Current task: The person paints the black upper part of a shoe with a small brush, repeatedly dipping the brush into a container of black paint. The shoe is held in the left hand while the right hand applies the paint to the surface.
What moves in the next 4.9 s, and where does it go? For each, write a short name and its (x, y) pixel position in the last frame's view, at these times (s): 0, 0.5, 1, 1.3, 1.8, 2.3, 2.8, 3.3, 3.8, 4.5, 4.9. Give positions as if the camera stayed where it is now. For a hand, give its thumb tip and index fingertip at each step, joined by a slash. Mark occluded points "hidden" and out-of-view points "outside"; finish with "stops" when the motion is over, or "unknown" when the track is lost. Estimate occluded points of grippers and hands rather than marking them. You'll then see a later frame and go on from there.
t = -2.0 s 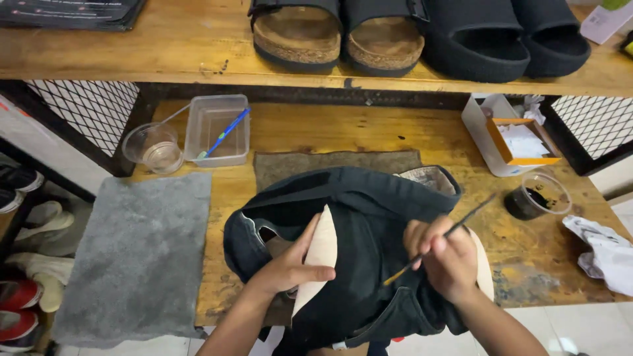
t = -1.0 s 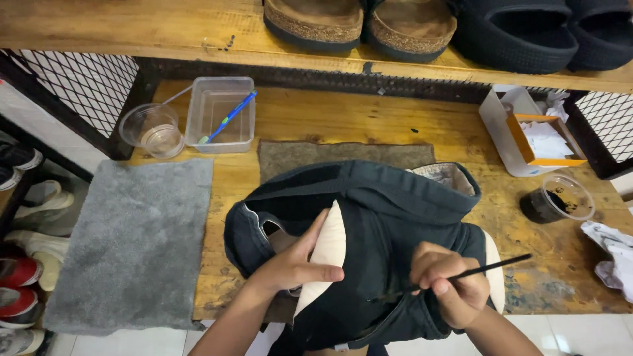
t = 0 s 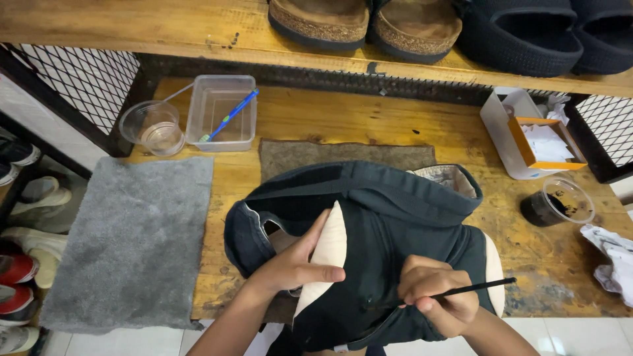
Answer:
thin black paintbrush: (441, 295) (444, 298) (451, 304) (456, 297) (457, 302) (458, 306) (459, 304) (467, 302) (548, 274) outside (611, 195)
black fabric bag with cream corners: (364, 255) (364, 255) (364, 256) (363, 256) (364, 257) (364, 257) (364, 257) (364, 257) (360, 258) (356, 245) (366, 243)
left hand: (342, 273)/(327, 210) (342, 273)/(326, 211) (340, 274)/(325, 212) (340, 274)/(325, 212) (338, 274)/(324, 212) (338, 274)/(325, 212) (338, 274)/(325, 212) (337, 273)/(326, 211) (334, 272)/(324, 212) (313, 274)/(308, 212) (326, 272)/(321, 209)
right hand: (423, 299)/(409, 300) (425, 303)/(412, 301) (424, 307)/(410, 307) (433, 296)/(419, 297) (432, 302)/(418, 302) (431, 308)/(417, 307) (436, 305)/(422, 308) (442, 304)/(426, 305) (529, 271)/(517, 272) (629, 194)/(601, 206) (599, 187)/(578, 204)

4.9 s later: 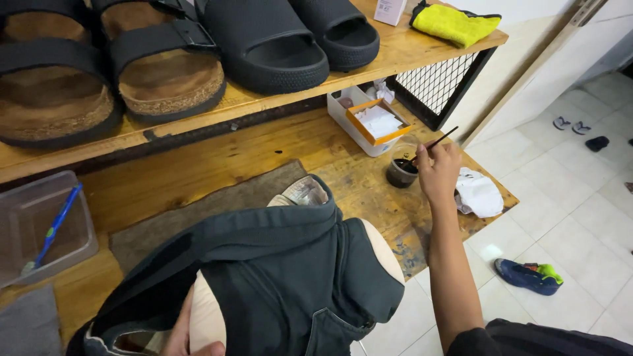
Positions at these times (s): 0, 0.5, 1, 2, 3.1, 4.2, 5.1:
thin black paintbrush: (430, 146) (432, 146) (434, 169) (315, 294) (330, 317) (340, 317) (339, 328)
black fabric bag with cream corners: (260, 288) (263, 288) (263, 306) (257, 308) stops
left hand: (222, 346)/(204, 276) (222, 346)/(205, 276) (233, 339)/(208, 283) (230, 343)/(210, 277) stops
right hand: (420, 145)/(416, 162) (420, 145)/(415, 165) (433, 168)/(431, 174) (301, 303)/(297, 312) (311, 332)/(308, 338) (320, 330)/(316, 333) (313, 342)/(308, 345)

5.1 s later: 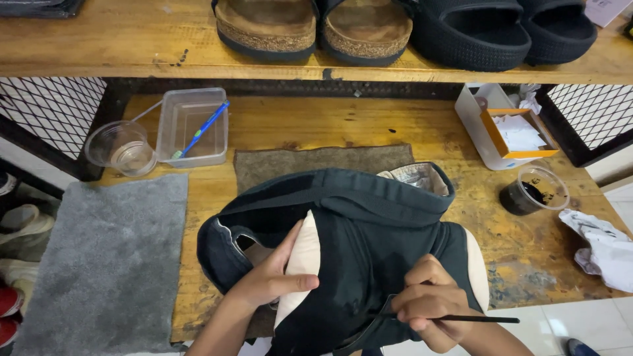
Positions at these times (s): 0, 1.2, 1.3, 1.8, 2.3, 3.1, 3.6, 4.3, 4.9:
thin black paintbrush: (447, 317) (439, 311) (439, 309) (398, 345) (387, 342) (459, 334) outside (584, 182) (581, 211)
black fabric bag with cream corners: (342, 263) (342, 263) (342, 263) (343, 262) (344, 263) (344, 264) (335, 261) (347, 247) (345, 264)
right hand: (417, 317)/(404, 317) (415, 309)/(401, 308) (416, 307)/(401, 306) outside/(394, 333) (416, 338)/(391, 330) (436, 323)/(419, 320) outside/(622, 192) (572, 175)/(552, 193) (575, 212)/(565, 216)

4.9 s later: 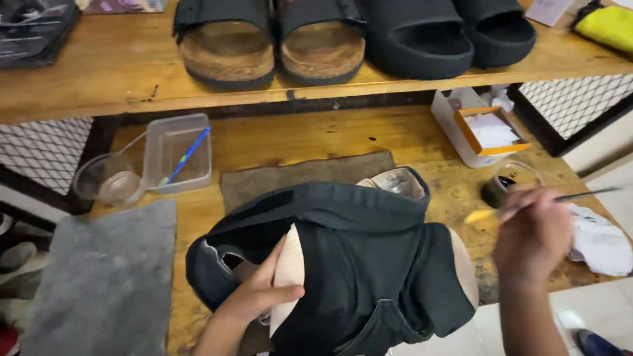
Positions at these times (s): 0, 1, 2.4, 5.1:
thin black paintbrush: (544, 202) (410, 264) (419, 296) hidden
right hand: (538, 202)/(530, 207) (396, 266)/(387, 275) (395, 297)/(384, 302) (548, 260)/(546, 236)

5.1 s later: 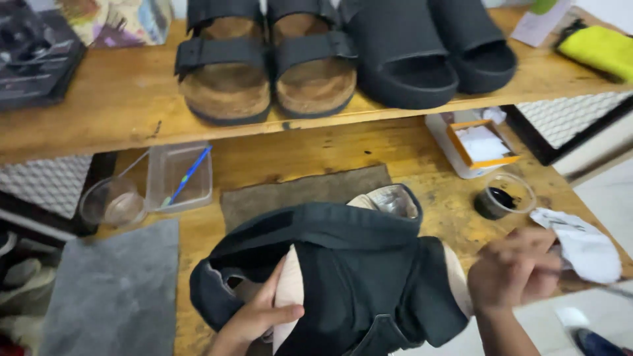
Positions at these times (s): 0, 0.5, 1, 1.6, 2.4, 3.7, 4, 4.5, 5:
thin black paintbrush: hidden (569, 208) (552, 194) (548, 194) (403, 289) (376, 307) (386, 304) (386, 307) (386, 310)
black fabric bag with cream corners: (330, 287) (329, 277) (328, 276) (329, 277) (326, 286) (319, 285) stops
left hand: (302, 310)/(290, 255) (292, 303)/(281, 252) (286, 319)/(277, 259) (291, 318)/(281, 260) (295, 306)/(292, 255) (288, 304)/(294, 253) stops
right hand: (537, 270)/(535, 246) (566, 199)/(540, 208) (541, 185)/(531, 197) (535, 188)/(526, 199) (398, 292)/(388, 299) (359, 310)/(352, 316) (367, 307)/(361, 312) stops

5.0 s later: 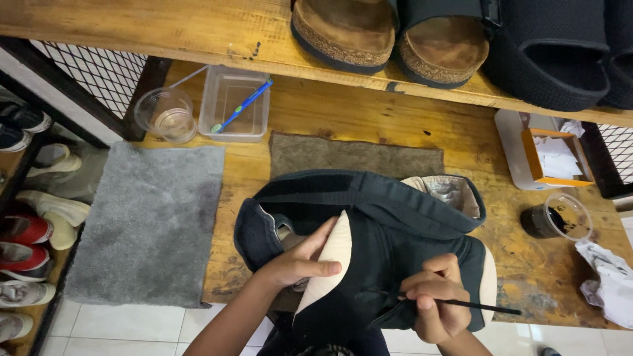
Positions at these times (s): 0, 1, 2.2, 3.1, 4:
thin black paintbrush: (447, 303) (442, 303) (384, 330) (386, 328) hidden
right hand: (426, 295)/(413, 297) (418, 296)/(404, 296) (385, 332)/(381, 321) (390, 338)/(387, 329) (626, 323)/(614, 302)

